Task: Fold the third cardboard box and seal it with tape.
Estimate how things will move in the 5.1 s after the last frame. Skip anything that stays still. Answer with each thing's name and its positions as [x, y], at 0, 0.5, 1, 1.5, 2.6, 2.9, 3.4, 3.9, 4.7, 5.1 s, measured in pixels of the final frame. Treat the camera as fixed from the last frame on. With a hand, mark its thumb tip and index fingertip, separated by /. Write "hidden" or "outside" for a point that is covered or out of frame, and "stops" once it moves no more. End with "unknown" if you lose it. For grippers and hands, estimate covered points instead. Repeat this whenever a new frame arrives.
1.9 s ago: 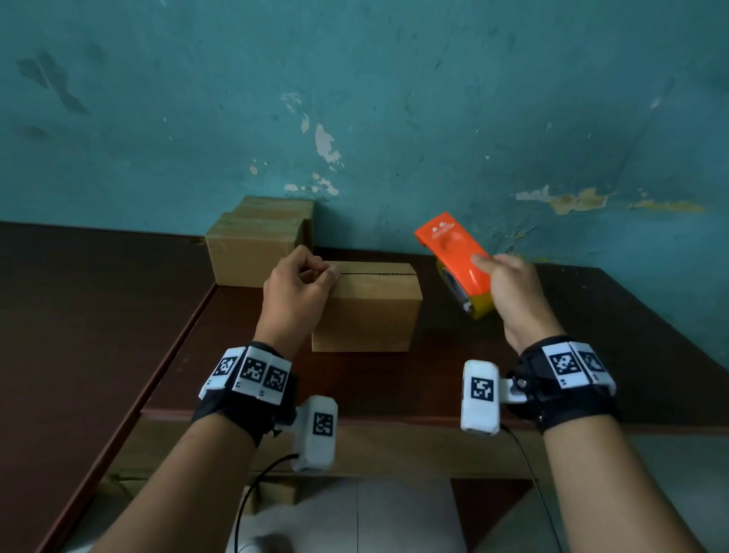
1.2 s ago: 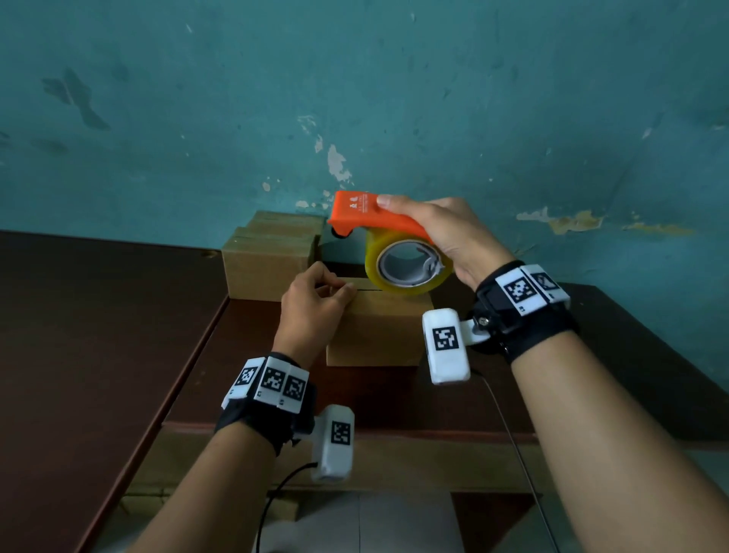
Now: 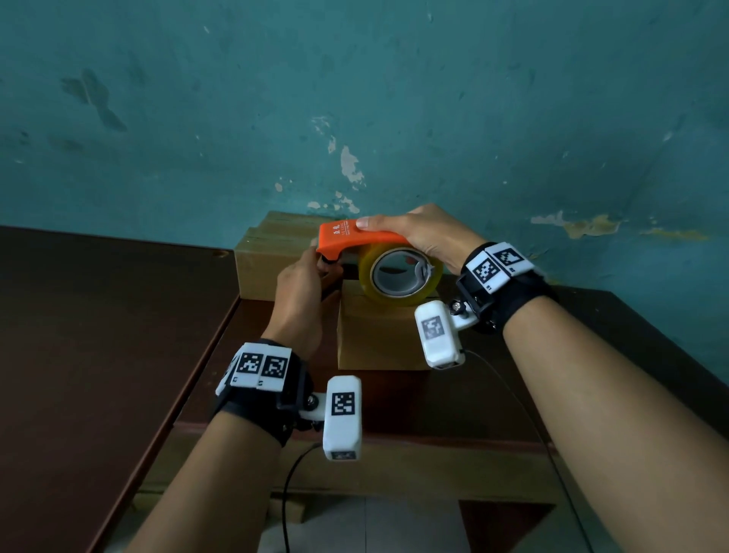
orange tape dispenser with tape roll: [385, 259] [387, 257] [394, 262] [411, 265] stops
left hand: [318, 244]/[340, 261] [319, 235]/[335, 251] [316, 245]/[326, 268] [295, 264]/[299, 283] [338, 290]/[335, 323] [339, 291]/[338, 324] [337, 296]/[333, 325] [339, 273]/[354, 273] stops
right hand: [355, 221]/[385, 239] [360, 223]/[390, 241] [359, 225]/[400, 239] [383, 228]/[414, 244] [388, 226]/[405, 246] stops

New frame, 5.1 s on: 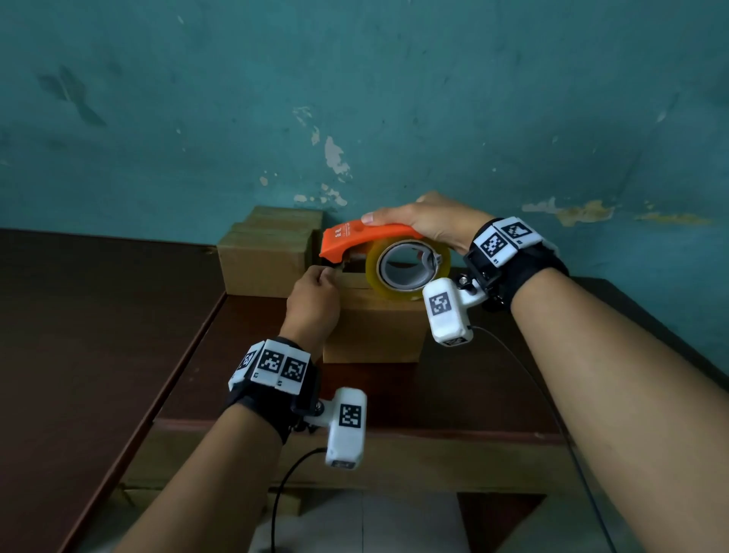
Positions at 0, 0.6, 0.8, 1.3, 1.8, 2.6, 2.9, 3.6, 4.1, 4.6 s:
orange tape dispenser with tape roll: [392, 258] [411, 259] [415, 259] [418, 261] [441, 264] [471, 270] [477, 271] [497, 277] [517, 281] [531, 294]
right hand: [360, 218]/[386, 235] [376, 224]/[411, 236] [378, 228]/[413, 238] [385, 229]/[418, 238] [408, 230]/[445, 242] [441, 235]/[469, 252] [449, 235]/[472, 255] [473, 244]/[492, 263] [496, 252]/[509, 266] [516, 266]/[522, 279]

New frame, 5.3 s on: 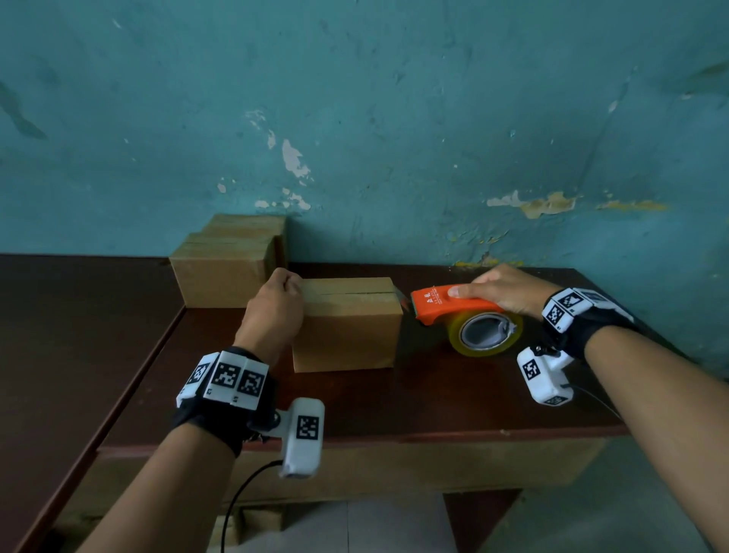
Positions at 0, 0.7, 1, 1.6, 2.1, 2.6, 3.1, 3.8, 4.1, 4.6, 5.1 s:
orange tape dispenser with tape roll: [472, 319] [457, 319] [452, 319] [453, 319] [444, 319] [452, 320] [464, 323] [455, 313] [449, 317] [469, 329] [469, 329]
left hand: [291, 272]/[301, 277] [291, 273]/[302, 277] [291, 272]/[304, 277] [290, 273]/[302, 277] [280, 273]/[291, 279] [274, 274]/[287, 281] [281, 271]/[286, 275] [282, 273]/[293, 280] [283, 273]/[292, 281] [284, 275]/[297, 287] [288, 272]/[300, 283]
right hand: [449, 288]/[472, 308] [424, 290]/[455, 307] [421, 290]/[450, 309] [420, 292]/[447, 305] [410, 291]/[447, 302] [430, 279]/[463, 300] [472, 282]/[477, 315] [443, 313]/[465, 308] [437, 316]/[461, 313] [381, 275]/[399, 259] [374, 281]/[395, 264]

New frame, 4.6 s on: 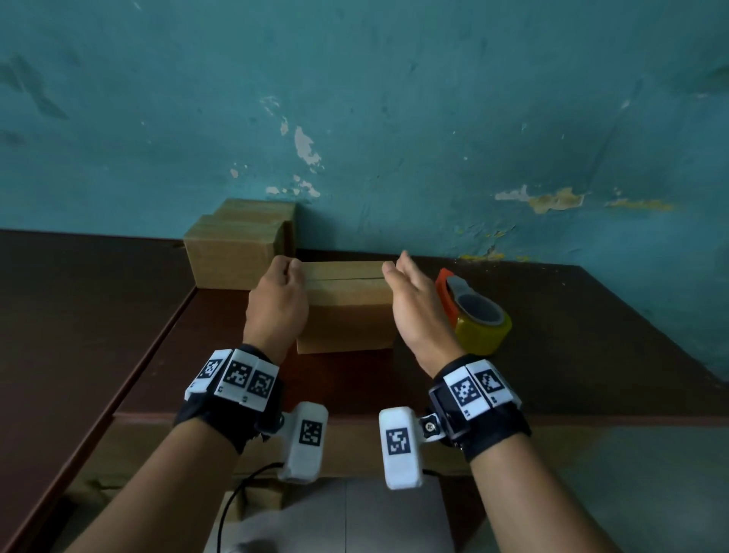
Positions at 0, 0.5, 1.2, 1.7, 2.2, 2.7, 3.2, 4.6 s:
small brown cardboard box: [347, 304] [349, 301] [352, 292] [355, 288] [357, 286] [361, 280] [358, 276] [368, 280]
left hand: [294, 257]/[306, 269] [299, 254]/[310, 266] [355, 267]/[309, 258] [343, 259]/[313, 251] [315, 254]/[310, 240] [304, 253]/[304, 235] [353, 264]/[299, 229] [326, 262]/[315, 232]
right hand: [389, 260]/[406, 246] [382, 266]/[402, 251] [359, 267]/[407, 259] [367, 261]/[405, 260] [384, 257]/[414, 252] [413, 250]/[418, 243] [363, 266]/[404, 246] [419, 269]/[413, 253]

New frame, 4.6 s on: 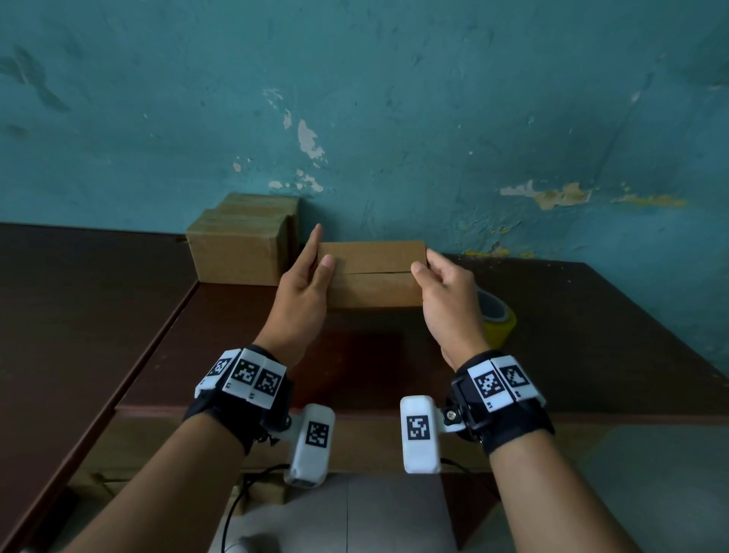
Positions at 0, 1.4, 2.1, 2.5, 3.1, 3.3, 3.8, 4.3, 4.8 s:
small brown cardboard box: [371, 275] [363, 285] [362, 289] [361, 289] [361, 290] [362, 289] [364, 290] [363, 312] [363, 312]
orange tape dispenser with tape roll: [493, 315] [493, 315] [493, 315] [493, 315] [493, 315] [493, 315] [456, 298] [459, 303] [447, 273]
left hand: [330, 256]/[318, 226] [328, 261]/[323, 273] [357, 281]/[350, 254] [359, 302]/[350, 257] [361, 300]/[350, 258] [364, 301]/[350, 257] [366, 289]/[353, 256] [364, 278]/[351, 253] [334, 234]/[341, 233]
right hand: [423, 264]/[417, 248] [376, 277]/[382, 257] [367, 289]/[365, 266] [369, 297]/[365, 267] [374, 304]/[366, 266] [378, 295]/[373, 251] [444, 297]/[477, 291] [451, 298]/[468, 301] [457, 223]/[466, 275]

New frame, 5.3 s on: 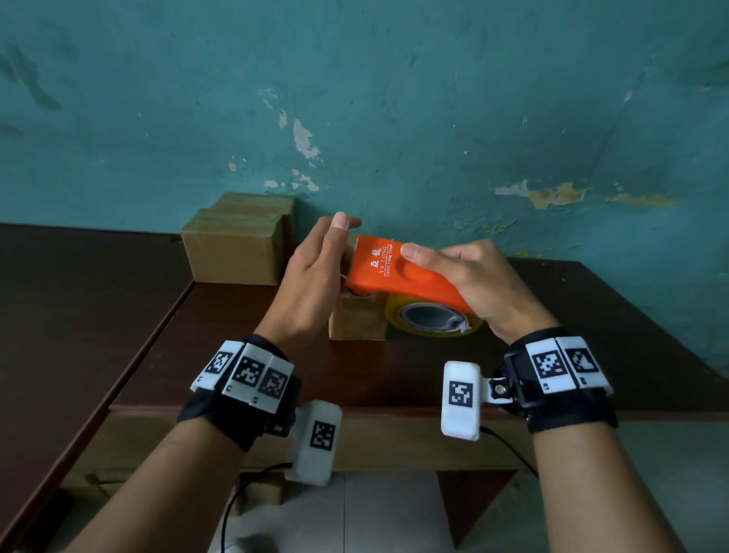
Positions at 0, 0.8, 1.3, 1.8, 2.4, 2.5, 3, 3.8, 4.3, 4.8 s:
left hand: [335, 215]/[363, 222] [346, 229]/[353, 231] [350, 233]/[363, 237] [355, 236]/[365, 234] [353, 241]/[361, 232] [354, 241]/[362, 231] [353, 266]/[359, 238] [366, 243]/[379, 250] [379, 256]/[383, 244] [382, 271]/[390, 249]
right hand: [407, 249]/[426, 285] [400, 253]/[414, 293] [406, 243]/[422, 285] [411, 245]/[421, 286] [409, 249]/[417, 289] [409, 250]/[417, 289] [413, 251]/[416, 288] [422, 253]/[405, 275] [430, 296]/[415, 284] [429, 312]/[430, 279]

